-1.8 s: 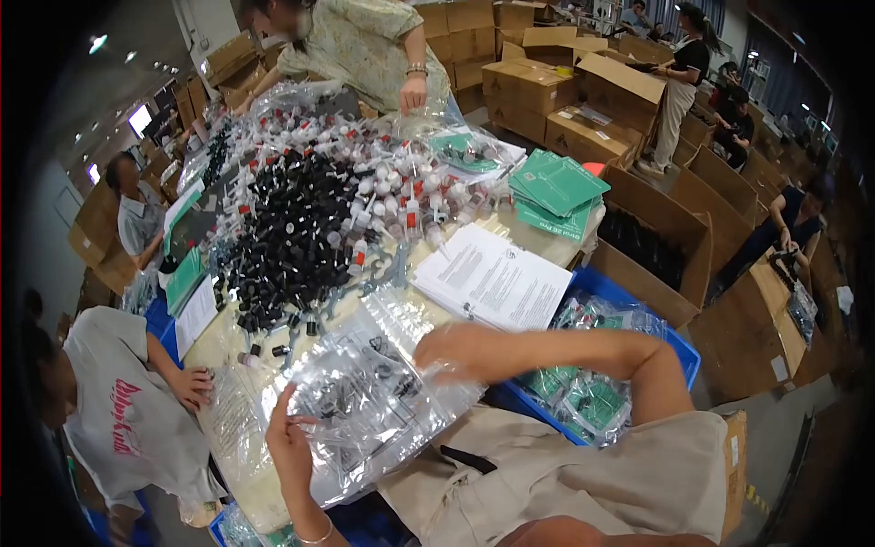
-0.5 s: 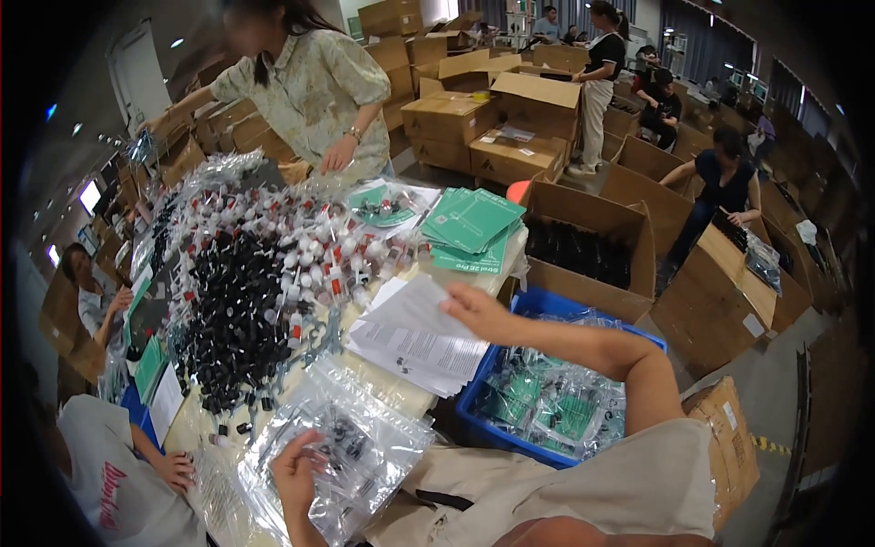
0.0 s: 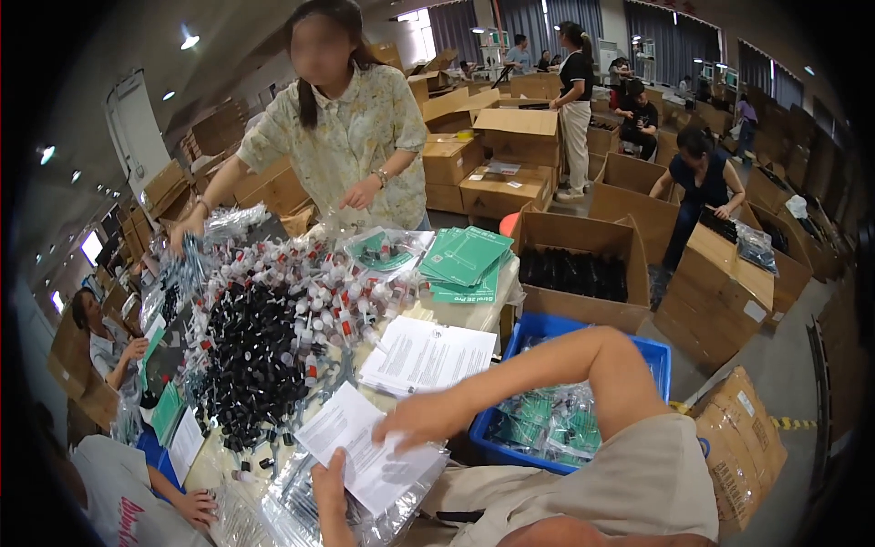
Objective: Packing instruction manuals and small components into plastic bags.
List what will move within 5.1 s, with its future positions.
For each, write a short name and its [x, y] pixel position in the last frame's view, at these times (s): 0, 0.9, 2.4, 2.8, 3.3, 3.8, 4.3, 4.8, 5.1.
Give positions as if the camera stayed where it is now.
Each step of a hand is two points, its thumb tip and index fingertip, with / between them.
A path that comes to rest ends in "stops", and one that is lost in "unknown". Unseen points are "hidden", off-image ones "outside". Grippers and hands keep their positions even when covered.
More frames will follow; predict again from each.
white printed instruction sheet: [366, 446] [369, 444] [368, 449] [368, 450] [367, 452] [367, 451] [368, 450] [365, 445] [374, 410]
green manual booklet: [470, 254] [470, 254] [470, 254] [470, 254] [462, 257] [459, 252] [459, 261] [420, 263] [330, 433]
right hand: [401, 452]/[381, 443] [578, 104]/[569, 70] [504, 233]/[493, 224] [463, 263]/[456, 250] [463, 293]/[470, 271] [470, 279]/[474, 273] [452, 306]/[456, 273] [424, 275]/[399, 257] [389, 471]/[370, 474]

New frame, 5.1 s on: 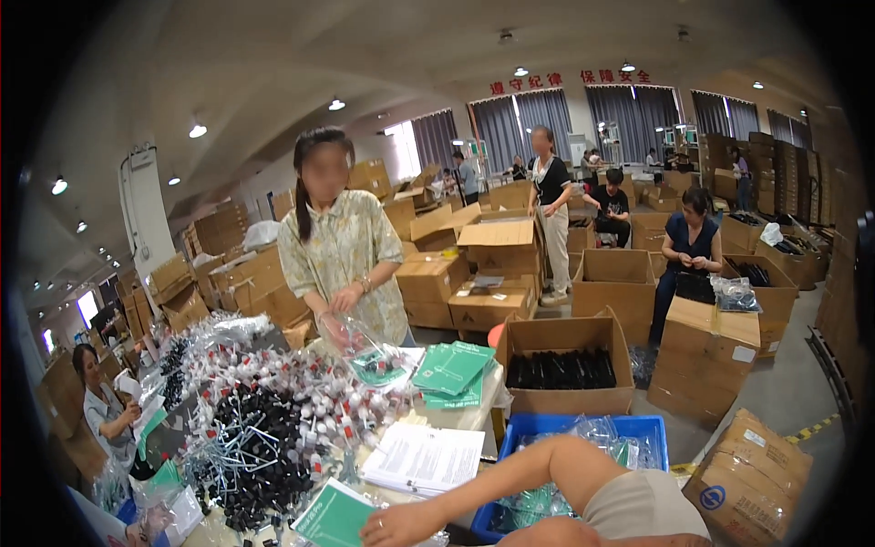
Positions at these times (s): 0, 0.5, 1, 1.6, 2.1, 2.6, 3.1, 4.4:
white printed instruction sheet: [376, 505] outside outside outside outside [282, 448] outside hidden
green manual booklet: [335, 517] [335, 520] [315, 545] outside [318, 536] [339, 455] outside hidden
left hand: [335, 539]/[331, 533] [302, 540]/[318, 534] outside outside outside outside unknown
right hand: outside [394, 540]/[362, 541] [369, 534]/[348, 503] outside/[318, 546] [346, 514]/[338, 513] [380, 454]/[379, 454] outside outside

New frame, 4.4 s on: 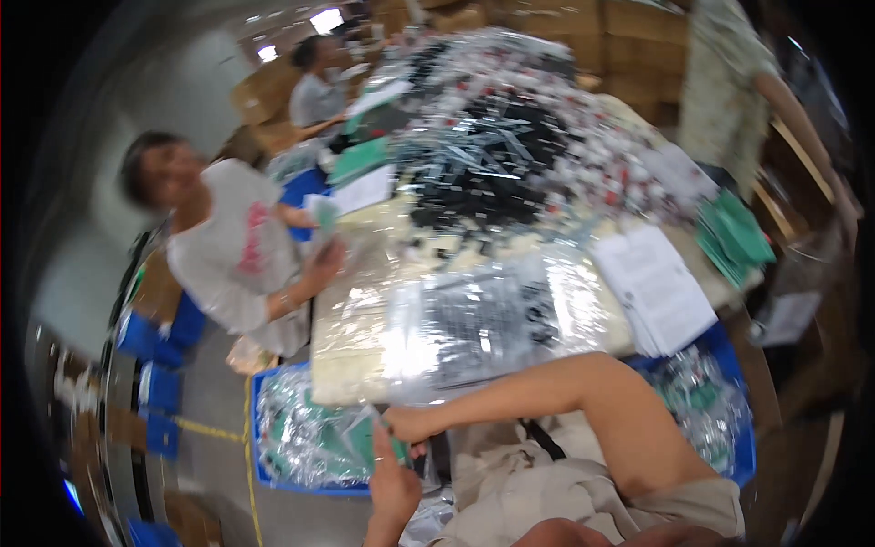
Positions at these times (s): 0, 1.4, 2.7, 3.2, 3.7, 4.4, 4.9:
clear plastic zip bag: [364, 440] [412, 436] [409, 440] [385, 447] [395, 453] [405, 450] [399, 446]
green manual booklet: [376, 444] [414, 439] hidden [377, 443] [378, 457] [399, 452] [402, 444]
small white and red plastic parts: hidden hidden [642, 154] [439, 456] [428, 473] hidden hidden
left hand: [403, 472]/[384, 431] [387, 436]/[373, 406] [383, 442]/[370, 404] [374, 469]/[351, 428] [395, 484]/[384, 446] [372, 481]/[362, 440] [366, 474]/[356, 432]
right hand: [395, 441]/[399, 450] [673, 227]/[666, 208] [638, 169]/[631, 137] [406, 462]/[393, 454] [393, 481]/[390, 486] [454, 231]/[450, 225] [488, 152]/[486, 146]

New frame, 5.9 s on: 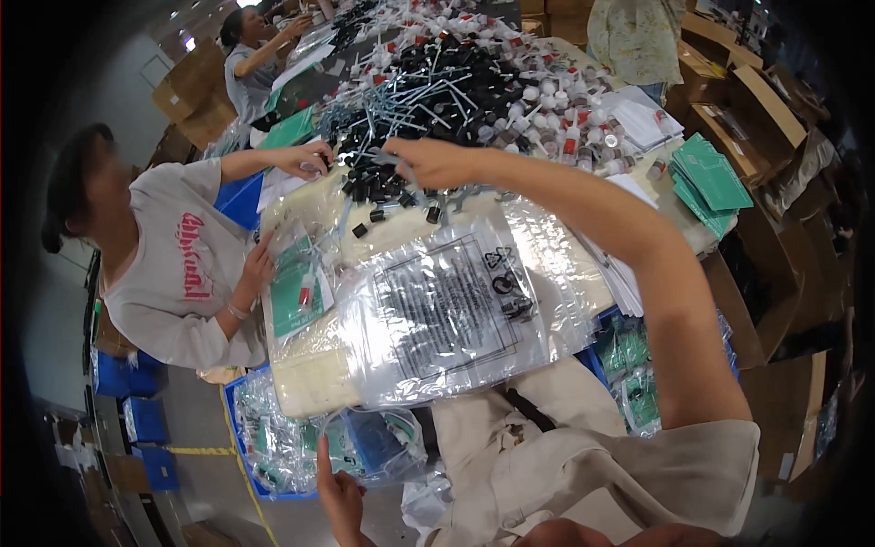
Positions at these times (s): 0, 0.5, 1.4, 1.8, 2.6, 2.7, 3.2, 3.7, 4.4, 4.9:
clear plastic zip bag: [375, 446] [376, 444] [376, 446] [395, 454] [391, 444] [391, 445] [391, 450] [381, 441] [387, 457] [377, 459]
green manual booklet: [375, 443] [376, 441] [373, 445] [408, 450] [395, 438] [395, 437] [392, 447] [387, 438] hidden hidden
handful of metal tools and black caps: [391, 160] [430, 209] [361, 434] hidden hidden hidden hidden hidden hidden hidden
left hand: [344, 484]/[322, 442] [345, 480]/[323, 438] [355, 492]/[320, 457] [375, 489]/[347, 455] [373, 475]/[364, 464] [376, 476]/[370, 473] [366, 466]/[355, 452] [364, 491]/[333, 458] [371, 509]/[344, 474] [345, 534]/[339, 480]
right hand: [402, 177]/[392, 168] [438, 214]/[428, 202] [368, 434]/[367, 428] [391, 446]/[394, 446] [480, 88]/[473, 78] [493, 79]/[484, 67] [487, 79]/[474, 71] [496, 69]/[485, 58] [396, 480]/[393, 473] [452, 503]/[449, 485]

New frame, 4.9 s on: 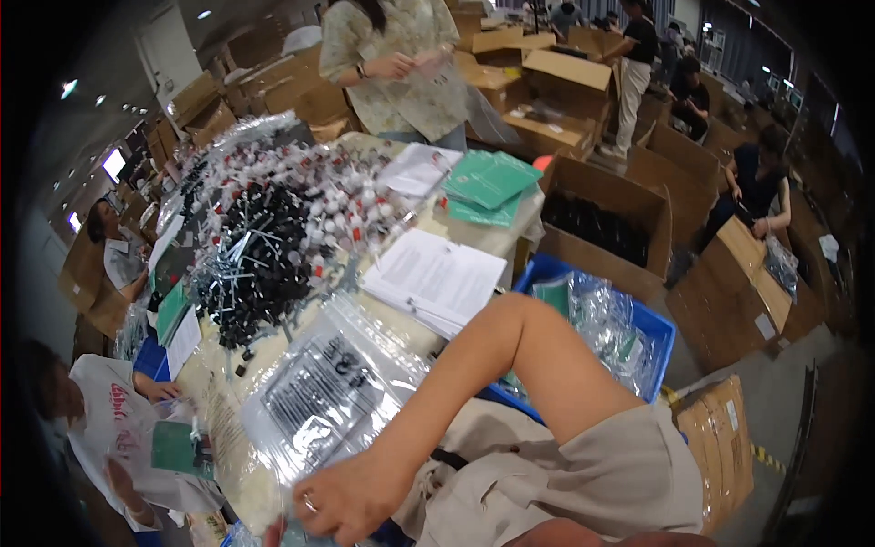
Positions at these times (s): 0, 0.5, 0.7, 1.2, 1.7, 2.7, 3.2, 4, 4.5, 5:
clear plastic zip bag: [304, 526] [505, 386] [563, 318] [537, 322] [537, 322] hidden hidden hidden hidden hidden
green manual booklet: hidden hidden [570, 323] [530, 312] [530, 312] hidden hidden hidden hidden hidden
clear plastic zip bag: hidden hidden hidden hidden [327, 398] [318, 402] [309, 410] [331, 391] [319, 389] [319, 397]
left hand: outside/[272, 542] [403, 449]/[347, 340] [371, 422]/[365, 364] [356, 429]/[356, 405] [391, 355]/[365, 353] [365, 359]/[356, 352] [348, 377]/[341, 363] [309, 390]/[311, 393] [283, 414]/[287, 383] [288, 427]/[290, 392]
right hand: [360, 538]/[352, 524] [508, 352]/[494, 349] [572, 280]/[557, 278] [584, 336]/[574, 336] [503, 398]/[488, 392] [377, 348]/[384, 355] [341, 373]/[354, 377] [329, 381]/[347, 383] [360, 374]/[375, 382] [356, 407]/[349, 388]

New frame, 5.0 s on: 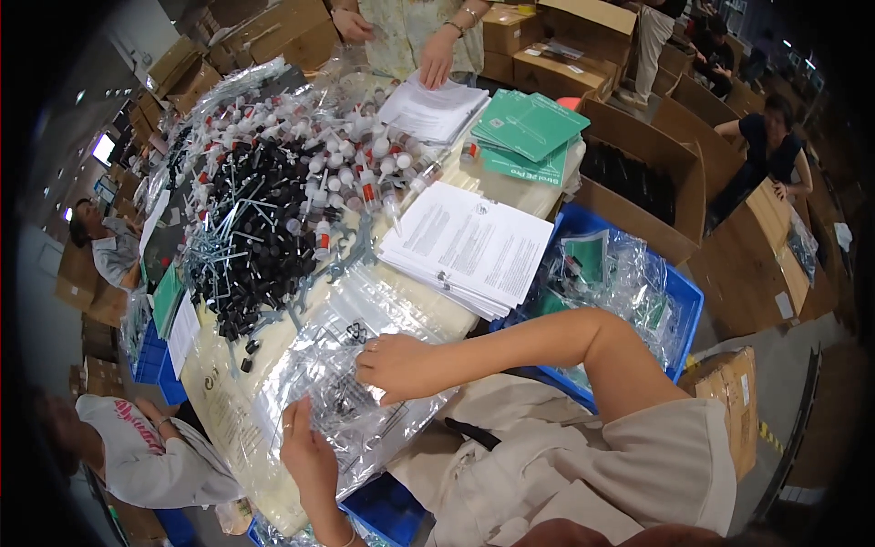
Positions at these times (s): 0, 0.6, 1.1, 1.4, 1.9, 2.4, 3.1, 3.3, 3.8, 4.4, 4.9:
clear plastic zip bag: [342, 403] [353, 402] [357, 393] [361, 438] stops
white printed instruction sheet: [468, 243] [465, 241] [437, 224] [339, 356] [331, 365] [335, 366] [347, 361] [348, 365] [346, 364] [341, 355] [301, 367]
green manual booklet: hidden hidden hidden hidden hidden hidden [529, 120] [529, 125] [524, 123] [531, 118] [308, 336]
left hand: [310, 435]/[307, 397] [324, 411]/[312, 380] [331, 394]/[341, 384] [316, 380]/[325, 361] [325, 380]/[311, 367] [327, 385]/[318, 371] [333, 383]/[324, 372] [337, 385]/[329, 373] [332, 384]/[327, 371] [331, 379]/[322, 365] [291, 382]/[302, 362]
right hand: [384, 404]/[373, 382] [525, 244]/[536, 217] [501, 224]/[507, 215] [393, 333]/[397, 320] [471, 291]/[471, 287] [469, 307]/[470, 306] [528, 161]/[535, 146] [528, 163]/[542, 145] [537, 143]/[545, 143] [525, 146]/[530, 147] [386, 347]/[354, 363]

